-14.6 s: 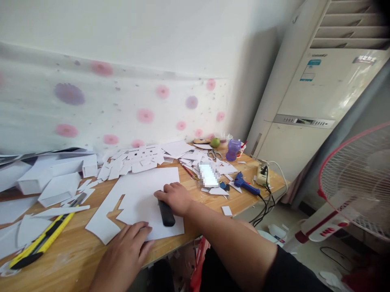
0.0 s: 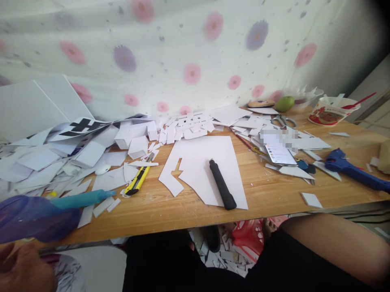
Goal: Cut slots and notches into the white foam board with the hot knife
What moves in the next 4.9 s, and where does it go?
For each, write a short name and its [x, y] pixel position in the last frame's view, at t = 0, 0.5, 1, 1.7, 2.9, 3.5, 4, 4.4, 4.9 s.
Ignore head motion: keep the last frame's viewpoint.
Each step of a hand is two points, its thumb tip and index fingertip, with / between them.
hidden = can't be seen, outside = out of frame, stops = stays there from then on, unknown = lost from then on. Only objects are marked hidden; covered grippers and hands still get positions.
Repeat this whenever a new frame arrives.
black utility knife: [222, 184] [222, 184] [222, 184] [228, 183] [231, 184] [228, 186] stops

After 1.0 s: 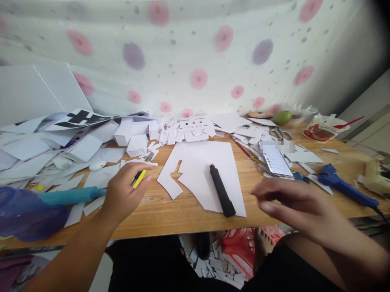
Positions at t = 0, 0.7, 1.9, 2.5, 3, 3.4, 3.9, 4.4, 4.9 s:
black utility knife: [222, 191] [226, 188] [230, 189] [227, 191] [227, 188] [227, 188] [226, 189] [239, 184] [243, 183]
left hand: [148, 173]/[151, 168] [182, 170]/[184, 165] [162, 175]/[167, 171] [101, 222]/[101, 219] [192, 196]/[197, 200] [196, 165]/[198, 165] [194, 175]/[198, 172] [193, 187]/[197, 172] [195, 186]/[197, 171]
right hand: [251, 200]/[247, 196] [221, 188]/[217, 171] [225, 189]/[218, 181] [221, 188]/[217, 178] unknown

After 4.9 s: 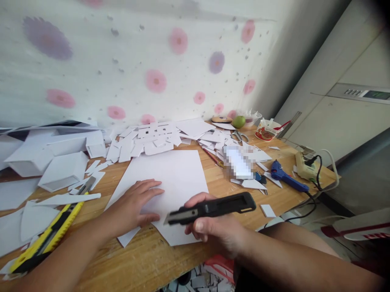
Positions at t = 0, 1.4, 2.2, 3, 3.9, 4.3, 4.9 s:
black utility knife: [212, 208] [210, 204] [227, 192] [225, 227] [225, 239] [225, 238] [225, 246]
left hand: [159, 215]/[163, 193] [156, 211]/[162, 193] [161, 216]/[164, 194] [165, 225]/[174, 201] stops
right hand: [195, 226]/[187, 205] [199, 202]/[187, 194] [202, 197]/[201, 189] [190, 227]/[186, 218] [186, 231]/[184, 221] [186, 232]/[183, 222] [188, 235]/[183, 228]

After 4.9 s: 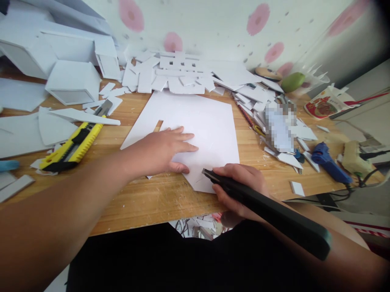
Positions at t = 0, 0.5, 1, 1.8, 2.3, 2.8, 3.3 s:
black utility knife: [263, 208] [268, 215] [297, 184] [263, 198] [290, 216] [318, 189] [302, 178]
right hand: [216, 186]/[213, 179] [220, 190]/[215, 186] [238, 179]/[236, 170] [215, 182]/[213, 174] [236, 200]/[231, 196] [267, 188]/[264, 172] [241, 179]/[238, 163]

